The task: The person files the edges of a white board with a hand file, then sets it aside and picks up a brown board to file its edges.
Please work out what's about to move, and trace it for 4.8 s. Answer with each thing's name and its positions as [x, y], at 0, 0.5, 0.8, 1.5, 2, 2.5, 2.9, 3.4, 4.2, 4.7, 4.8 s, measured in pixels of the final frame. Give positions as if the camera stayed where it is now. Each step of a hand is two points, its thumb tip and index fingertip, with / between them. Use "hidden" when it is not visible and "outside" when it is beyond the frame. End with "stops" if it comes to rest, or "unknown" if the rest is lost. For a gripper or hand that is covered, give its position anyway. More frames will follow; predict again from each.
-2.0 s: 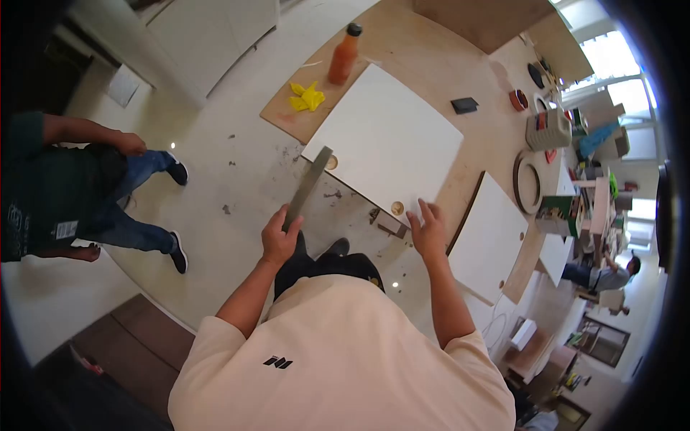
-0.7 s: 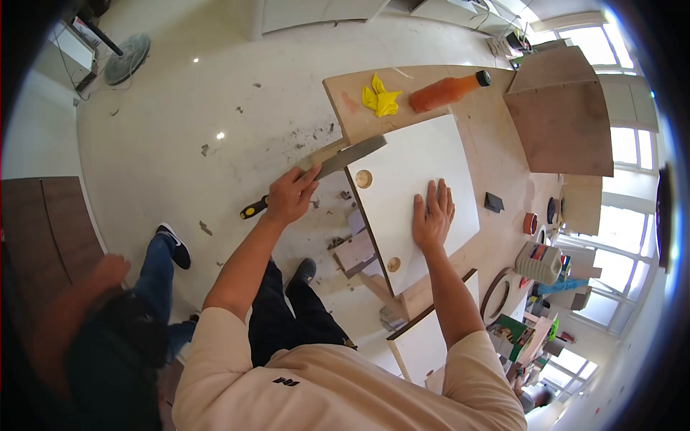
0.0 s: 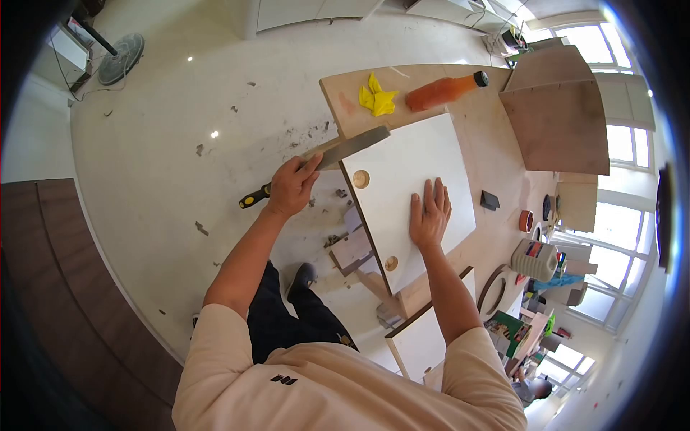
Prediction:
metal hand file with black and yellow handle: [319, 163] [343, 185] [316, 208] [347, 249] [367, 281] [376, 295] [358, 279] [339, 253] [322, 206] [323, 168] [333, 178]
left hand: [318, 176]/[324, 156] [337, 196]/[349, 179] [316, 217]/[323, 200] [344, 256]/[354, 245] [365, 286]/[379, 278] [371, 298]/[387, 293] [353, 285]/[364, 276] [341, 265]/[349, 252] [327, 220]/[337, 204] [324, 182]/[335, 161] [330, 185]/[344, 166]
right hand: [416, 198]/[429, 183] [413, 200]/[429, 183] [413, 246]/[434, 213] [423, 260]/[431, 214] stops

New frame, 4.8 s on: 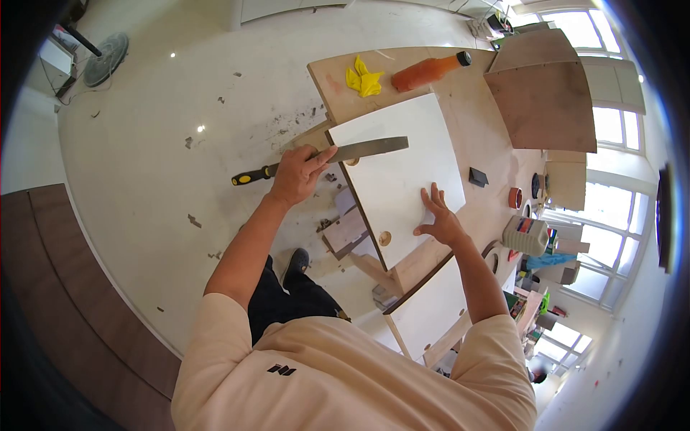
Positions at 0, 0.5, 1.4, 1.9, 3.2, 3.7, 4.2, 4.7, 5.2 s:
metal hand file with black and yellow handle: [323, 156] [289, 126] [246, 89] [256, 97] [214, 105] [224, 116] [185, 122] [186, 113] [186, 112]
left hand: [321, 164]/[334, 144] [281, 146]/[280, 123] [229, 98]/[241, 86] [241, 101]/[254, 92] [198, 117]/[211, 105] [208, 127]/[219, 113] [174, 136]/[183, 122] [175, 126]/[184, 113] [175, 122]/[184, 110]
right hand: [419, 236]/[423, 189] [389, 207]/[410, 177] [351, 188]/[378, 168] [373, 260]/[398, 256] [392, 278]/[393, 279] [358, 203]/[367, 196] [337, 136]/[348, 141] [331, 139]/[348, 139] [335, 140]/[346, 147]

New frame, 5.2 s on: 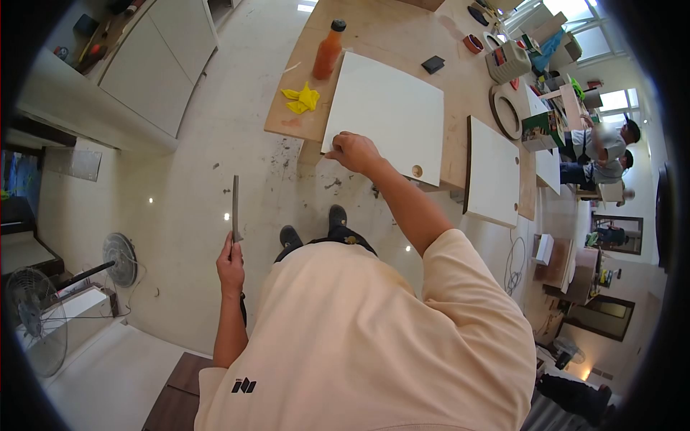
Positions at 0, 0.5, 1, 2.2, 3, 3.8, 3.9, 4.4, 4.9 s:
metal hand file with black and yellow handle: [235, 232] [237, 229] [263, 222] [310, 242] [320, 220] [319, 188] [323, 186] [318, 191] [323, 198]
left hand: [237, 243]/[232, 232] [239, 242]/[233, 230] [261, 235]/[258, 223] [316, 256]/[310, 245] [325, 236]/[318, 224] [326, 191]/[315, 180] [331, 189]/[321, 179] [328, 196]/[316, 187] [326, 207]/[318, 199]
right hand: [329, 155]/[339, 150] [336, 158]/[346, 158] [329, 171]/[348, 173] [327, 178]/[322, 173] [323, 155]/[317, 149] [325, 149]/[317, 136] stops

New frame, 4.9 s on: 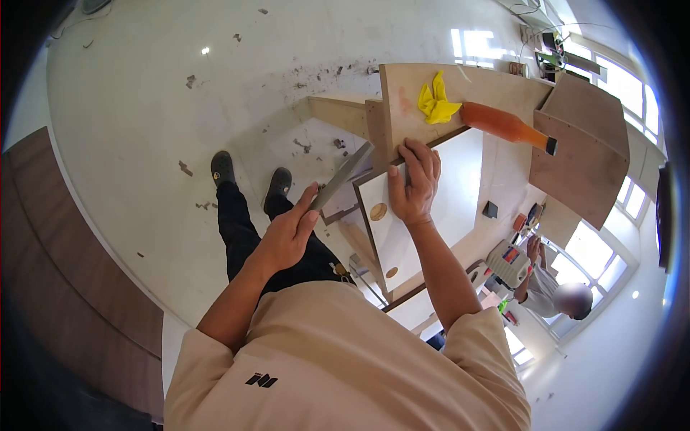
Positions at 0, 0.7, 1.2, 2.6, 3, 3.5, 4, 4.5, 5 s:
metal hand file with black and yellow handle: [322, 198] [334, 206] [331, 201] [343, 195] [348, 198] [329, 186] [334, 178] [348, 193] [325, 187]
left hand: [315, 213]/[315, 189] [328, 228]/[325, 201] [329, 223]/[324, 194] [341, 213]/[340, 185] [343, 213]/[344, 184] [320, 206]/[327, 179] [336, 194]/[340, 166] [341, 207]/[351, 190] [314, 205]/[317, 180]
right hand: [392, 168]/[401, 149] [397, 167]/[398, 158] [402, 168]/[400, 160] [401, 164]/[398, 158] [401, 164]/[398, 158] [406, 162]/[404, 149] stops

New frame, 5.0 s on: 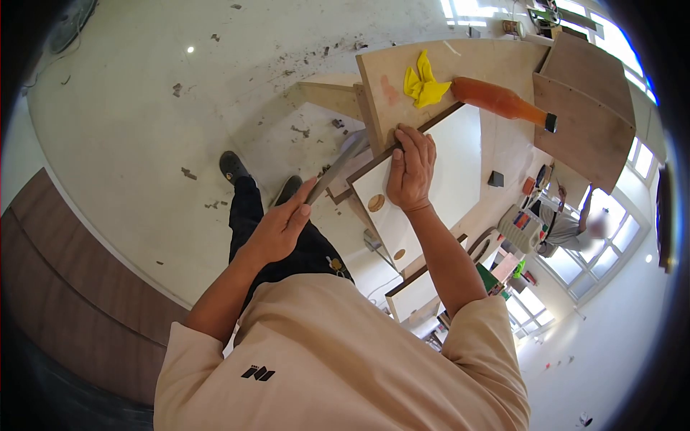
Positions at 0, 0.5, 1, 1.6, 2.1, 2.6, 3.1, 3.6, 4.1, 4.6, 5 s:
metal hand file with black and yellow handle: [319, 189] [327, 193] [346, 182] [342, 180] [327, 197] [347, 186] [230, 181] [172, 116] [244, 128] [335, 181] [380, 149]
left hand: [310, 209]/[311, 181] [320, 215]/[318, 189] [343, 208]/[335, 180] [344, 205]/[335, 177] [320, 216]/[320, 187] [339, 199]/[342, 173] [231, 195]/[231, 162] [163, 128]/[182, 99] [231, 147]/[253, 110] [332, 201]/[338, 161] [375, 165]/[382, 138]
right hand: [398, 150]/[398, 133] [398, 152]/[398, 134] [396, 156]/[393, 147] [398, 154]/[396, 145] [413, 155]/[418, 137] [421, 157]/[432, 138] [384, 165]/[420, 138] [341, 192]/[380, 176] [393, 270]/[400, 282] [401, 271]/[398, 259] [391, 253]/[386, 246]

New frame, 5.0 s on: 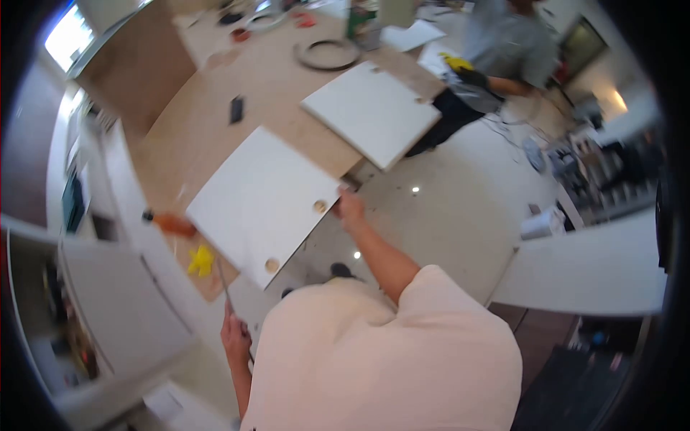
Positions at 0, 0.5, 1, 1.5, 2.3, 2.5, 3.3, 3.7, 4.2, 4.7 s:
metal hand file with black and yellow handle: [230, 307] [248, 276] [371, 255] [393, 251] [379, 251] [376, 251] [394, 283] [397, 291] [387, 298] [386, 270]
orange bottle with black cap: [171, 223] [171, 223] [171, 223] [171, 223] [171, 223] [171, 223] [159, 219] [144, 192] stops
left hand: [233, 314]/[228, 301] [250, 290]/[241, 265] [300, 259]/[286, 226] [281, 258]/[287, 232] [271, 258]/[262, 235] [205, 256]/[187, 251] [184, 222]/[171, 220] [168, 198]/[154, 195] [169, 200]/[153, 196] [213, 268]/[209, 262]
right hand: [339, 187]/[336, 191] [319, 237]/[316, 234] [397, 235]/[378, 233] [387, 260]/[390, 239] [365, 253]/[371, 233] [367, 258]/[374, 239] [387, 291]/[397, 277] [389, 299]/[400, 285] [378, 304]/[391, 292] [376, 279]/[383, 273]

